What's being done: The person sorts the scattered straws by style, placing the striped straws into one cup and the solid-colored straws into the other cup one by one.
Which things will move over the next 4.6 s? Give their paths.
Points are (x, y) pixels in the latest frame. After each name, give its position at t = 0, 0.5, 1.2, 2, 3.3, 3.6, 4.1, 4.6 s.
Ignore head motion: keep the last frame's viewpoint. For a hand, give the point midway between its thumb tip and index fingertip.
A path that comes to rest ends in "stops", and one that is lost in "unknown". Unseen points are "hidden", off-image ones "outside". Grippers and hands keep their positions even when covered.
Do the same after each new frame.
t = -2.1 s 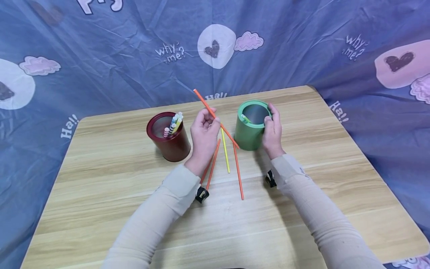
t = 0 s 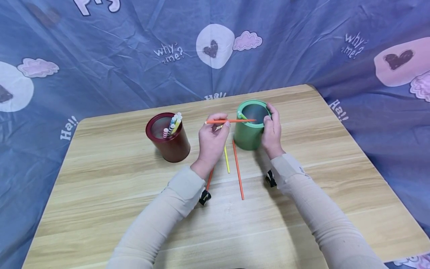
orange straw: (231, 121) (237, 122) (257, 121) stops
left hand: (232, 119) (232, 121) (226, 127) (213, 143) (212, 158) stops

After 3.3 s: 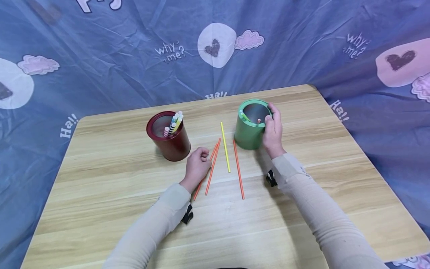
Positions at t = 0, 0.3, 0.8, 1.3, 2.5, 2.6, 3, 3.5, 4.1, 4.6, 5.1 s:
orange straw: (206, 170) (205, 171) (205, 171) (206, 170) (207, 166) (207, 165) (211, 162) (214, 158) (215, 148) (214, 142) (212, 132)
left hand: (212, 158) (212, 158) (215, 158) (213, 155) (209, 151) (209, 149) (212, 147) (214, 143) (214, 133) (212, 127) (210, 120)

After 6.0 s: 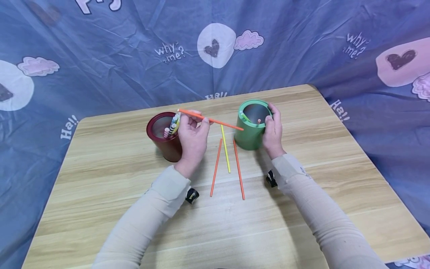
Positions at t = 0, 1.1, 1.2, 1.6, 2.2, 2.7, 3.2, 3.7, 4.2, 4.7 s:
orange straw: (211, 120) (216, 116) (217, 116) (221, 117) (258, 122) (258, 122) hidden hidden hidden hidden
left hand: (207, 116) (214, 114) (215, 114) (218, 116) (219, 123) (213, 132) (216, 139) (220, 147) (222, 153) (223, 156)

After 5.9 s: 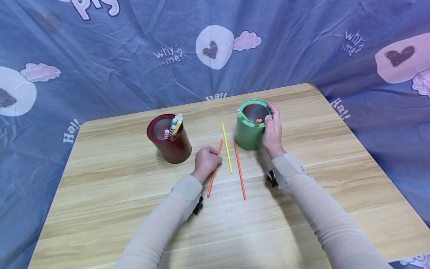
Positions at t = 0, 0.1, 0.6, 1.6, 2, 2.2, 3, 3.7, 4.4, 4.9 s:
orange straw: (215, 168) (215, 168) (215, 169) (216, 158) (216, 152) (214, 146) (210, 130) (209, 119) (211, 112) (213, 111)
left hand: (223, 158) (223, 158) (220, 157) (218, 147) (216, 141) (213, 135) (208, 121) (206, 112) (209, 107) (212, 108)

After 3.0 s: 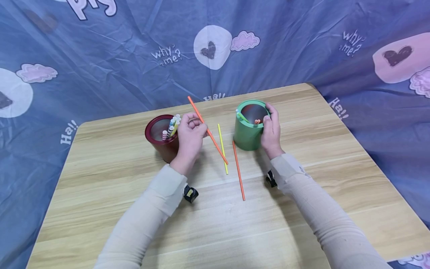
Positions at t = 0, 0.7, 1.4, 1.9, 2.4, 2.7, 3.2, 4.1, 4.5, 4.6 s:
orange straw: (208, 131) (207, 120) (208, 112) (211, 111) (217, 114) (219, 115) (256, 119) stops
left hand: (206, 122) (204, 113) (207, 108) (210, 108) (216, 111) (218, 112) (221, 118) (219, 132) (220, 138) (220, 139)

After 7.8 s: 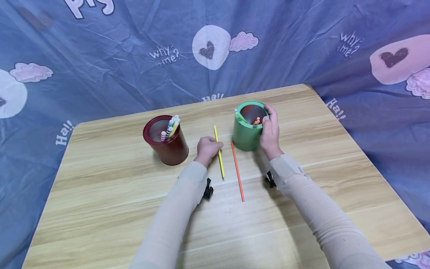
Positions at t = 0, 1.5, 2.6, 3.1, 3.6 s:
yellow straw: (219, 152) (218, 146) (216, 132) (215, 127) (213, 119)
left hand: (224, 145) (219, 140) (216, 128) (215, 123) (214, 115)

